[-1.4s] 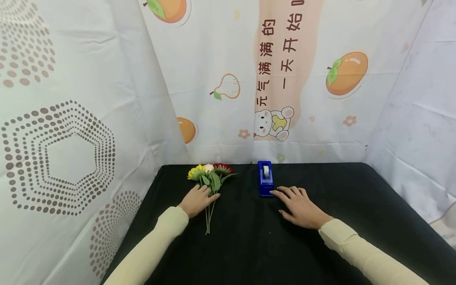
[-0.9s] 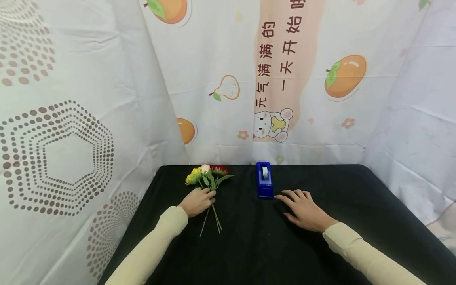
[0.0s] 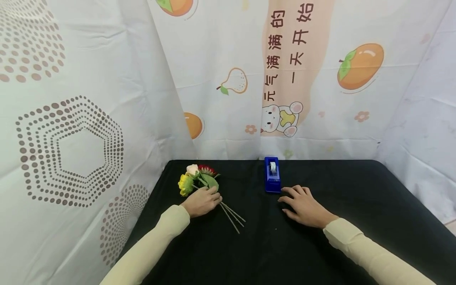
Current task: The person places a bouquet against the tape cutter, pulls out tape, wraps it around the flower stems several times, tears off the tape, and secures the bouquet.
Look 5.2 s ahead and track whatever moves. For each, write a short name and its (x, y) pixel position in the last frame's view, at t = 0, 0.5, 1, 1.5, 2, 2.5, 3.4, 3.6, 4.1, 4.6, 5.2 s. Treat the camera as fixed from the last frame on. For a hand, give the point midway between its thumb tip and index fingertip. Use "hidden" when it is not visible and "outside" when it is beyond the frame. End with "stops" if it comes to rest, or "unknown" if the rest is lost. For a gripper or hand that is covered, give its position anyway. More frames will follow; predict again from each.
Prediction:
bouquet of artificial flowers: (202, 184) (205, 196) (207, 207) (209, 211) (214, 214) (218, 215) (225, 217) (227, 218) (233, 219) (235, 221) (235, 223)
left hand: (223, 201) (236, 208) (240, 216) (242, 222) (247, 226) (250, 225) (258, 229) (260, 230) (265, 234) (268, 235) (269, 235)
right hand: (286, 207) (263, 218) (263, 227) (269, 226) (276, 231) (279, 230) (286, 235) (287, 233) (293, 236) stops

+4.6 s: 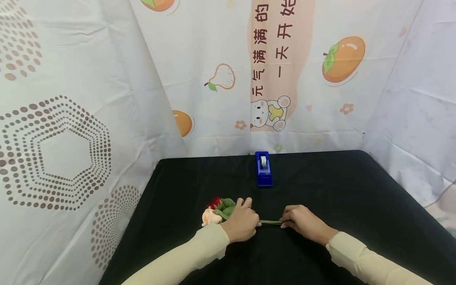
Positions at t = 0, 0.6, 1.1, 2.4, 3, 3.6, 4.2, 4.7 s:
bouquet of artificial flowers: (227, 216) (228, 218) (231, 225) (235, 223) stops
strip of clear tape: hidden hidden hidden hidden (265, 170) (265, 170) (265, 176) (265, 179)
left hand: (260, 227) (261, 228) (272, 212) (266, 174) stops
right hand: (285, 227) (285, 227) (283, 228) (276, 173) (272, 172) (271, 172) (271, 182) (273, 188)

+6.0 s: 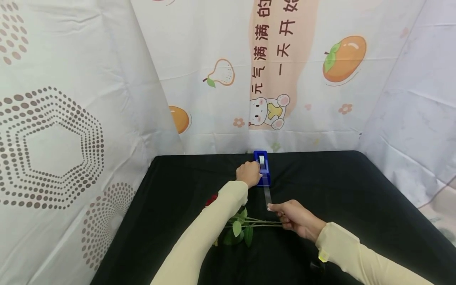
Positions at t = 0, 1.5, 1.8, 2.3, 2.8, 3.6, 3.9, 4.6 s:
bouquet of artificial flowers: (234, 223) (234, 223) (231, 225) (230, 217) (230, 216) (230, 213) stops
left hand: (264, 175) (262, 201) (260, 231) (261, 228) (264, 229) (264, 226) (265, 225) (268, 225)
right hand: (277, 210) (277, 226) (276, 227) (274, 227) (274, 229) (275, 229) (277, 229) (276, 220)

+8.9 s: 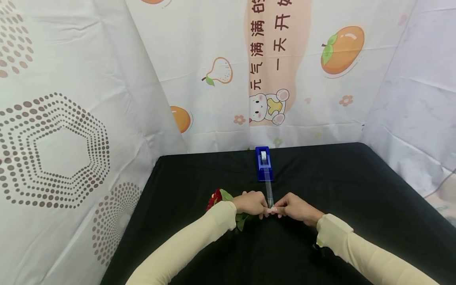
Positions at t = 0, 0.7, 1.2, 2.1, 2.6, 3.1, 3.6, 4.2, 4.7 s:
left hand: (273, 216) (268, 216) (272, 212) (269, 212) stops

